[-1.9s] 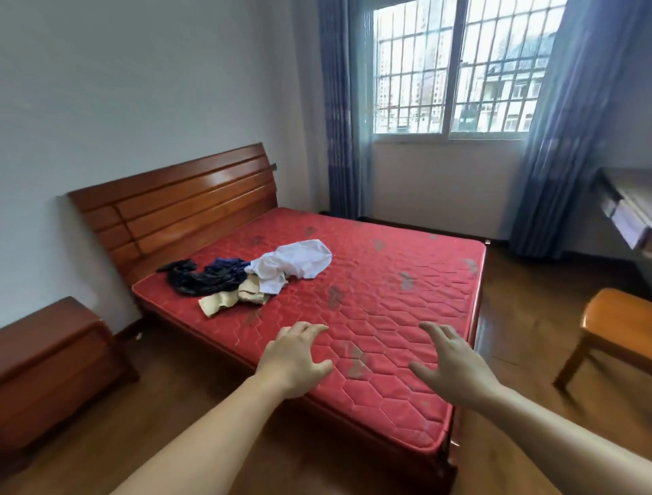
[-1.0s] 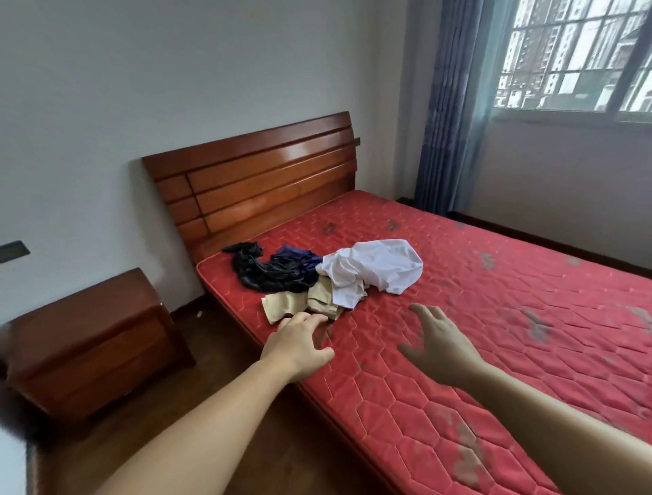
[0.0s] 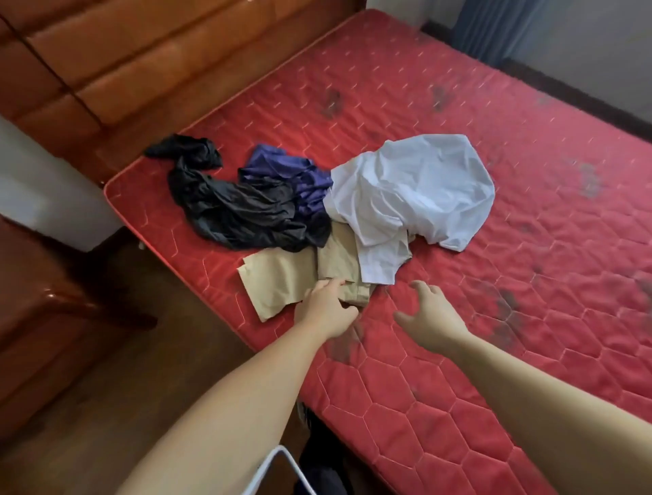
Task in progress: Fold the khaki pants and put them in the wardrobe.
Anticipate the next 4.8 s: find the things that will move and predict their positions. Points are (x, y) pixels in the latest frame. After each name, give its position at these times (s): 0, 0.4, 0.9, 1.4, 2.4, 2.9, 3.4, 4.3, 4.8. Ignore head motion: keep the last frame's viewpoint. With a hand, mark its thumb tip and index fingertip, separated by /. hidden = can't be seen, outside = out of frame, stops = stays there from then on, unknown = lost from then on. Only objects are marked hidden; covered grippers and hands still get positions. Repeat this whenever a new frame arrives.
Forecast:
khaki pants: (311, 269) (311, 269) (315, 266) (317, 255) (529, 169) outside outside outside outside
left hand: (352, 307)/(344, 279) (339, 287)/(335, 272) (327, 290)/(328, 278) (328, 289)/(326, 257) unknown
right hand: (395, 312)/(409, 284) (359, 293)/(368, 295) (357, 295)/(368, 297) (323, 270)/(320, 274) outside unknown

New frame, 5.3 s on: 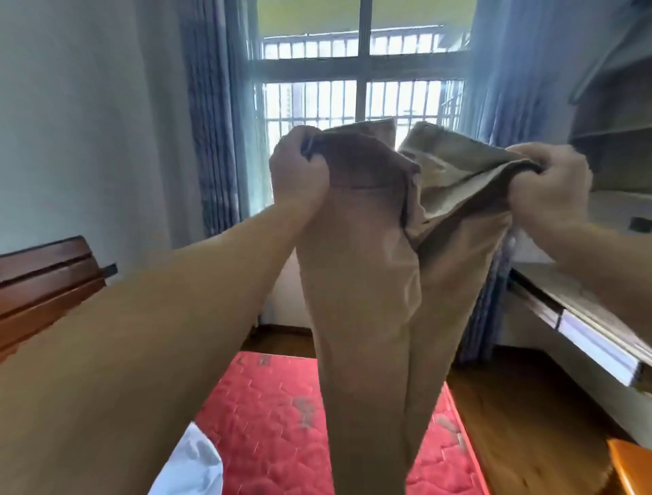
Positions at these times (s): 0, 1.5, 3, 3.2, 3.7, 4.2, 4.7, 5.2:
khaki pants: (382, 301) outside outside outside outside outside outside outside
left hand: (306, 161)/(320, 146) outside outside outside outside outside outside outside
right hand: (519, 172)/(502, 153) outside outside outside outside outside outside outside

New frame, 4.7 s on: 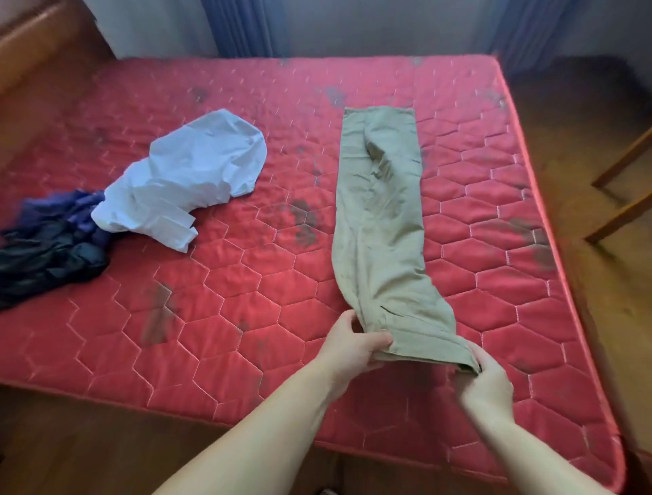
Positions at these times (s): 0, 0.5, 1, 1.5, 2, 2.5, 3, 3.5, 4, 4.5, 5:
khaki pants: (385, 235) (648, 12) hidden outside outside (507, 123) (513, 91) (490, 123) (483, 32) (456, 224) (450, 203)
left hand: (392, 339)/(380, 317) (546, 29)/outside unknown
right hand: (453, 364)/(445, 341) outside unknown

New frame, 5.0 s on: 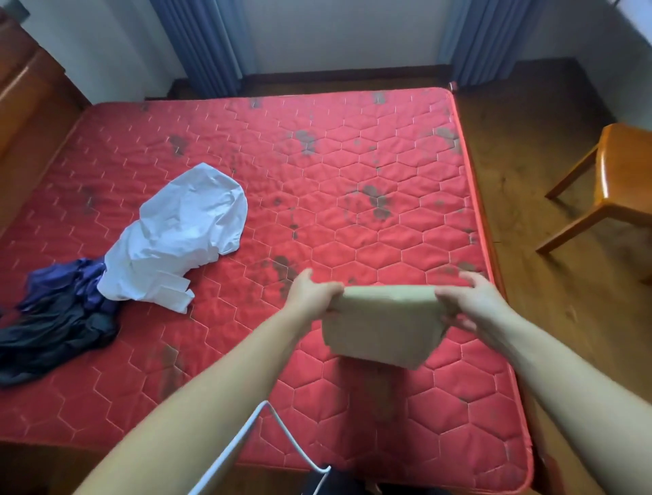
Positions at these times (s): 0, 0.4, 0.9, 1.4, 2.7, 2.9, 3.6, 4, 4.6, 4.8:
khaki pants: (383, 325) (397, 164) (374, 343) (374, 341) (383, 258) (391, 192) (378, 330) (380, 342) (378, 335) (381, 334)
left hand: (345, 289)/(324, 276) (322, 90)/(330, 80) (323, 393)/(331, 390) (327, 363)/(330, 355) (327, 227)/(327, 194) (326, 126)/(338, 119) (330, 387)/(334, 384) (343, 307)/(334, 289) (344, 298)/(340, 297) (362, 318)/(357, 301)
right hand: (433, 291)/(448, 275) (525, 66)/(514, 58) (427, 413)/(418, 395) (427, 366)/(424, 360) (444, 222)/(447, 190) (470, 114)/(466, 101) (435, 399)/(429, 397) (411, 304)/(418, 298) (407, 301)/(412, 311) (401, 306)/(413, 293)

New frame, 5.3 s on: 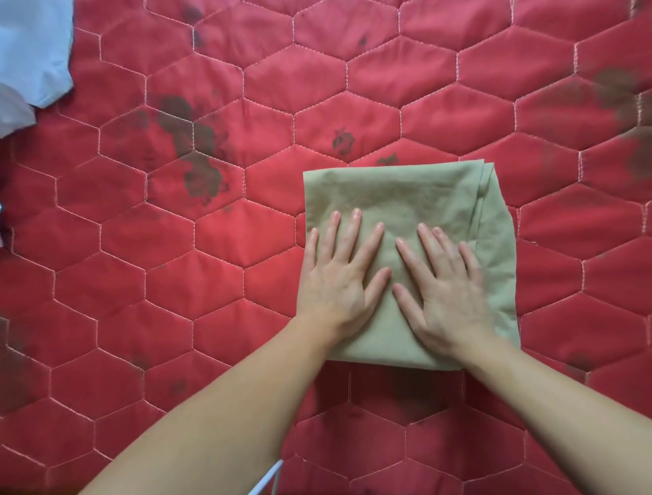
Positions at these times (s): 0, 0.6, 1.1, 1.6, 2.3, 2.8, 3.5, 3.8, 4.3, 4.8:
khaki pants: (407, 260) (409, 269) (413, 302) (403, 294) hidden hidden hidden hidden hidden hidden
left hand: (384, 269)/(374, 225) (338, 298)/(326, 298) (347, 340)/(361, 336) (341, 295)/(347, 304) unknown
right hand: (396, 283)/(402, 242) (468, 323)/(501, 293) (485, 341)/(459, 333) (463, 318)/(449, 318) unknown

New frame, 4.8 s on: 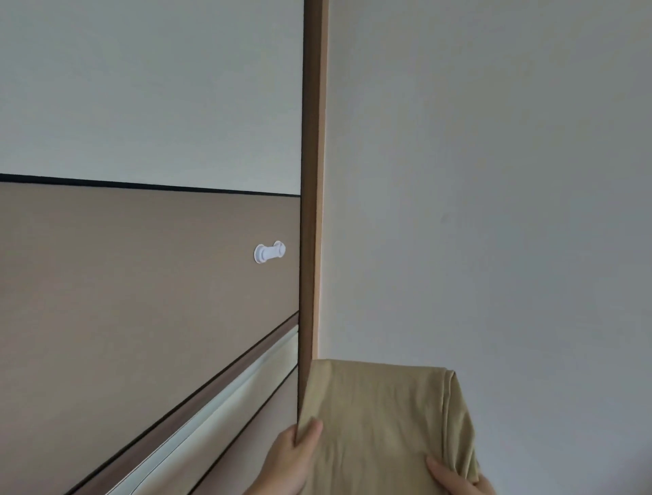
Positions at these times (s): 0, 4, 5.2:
khaki pants: hidden outside (115, 467)

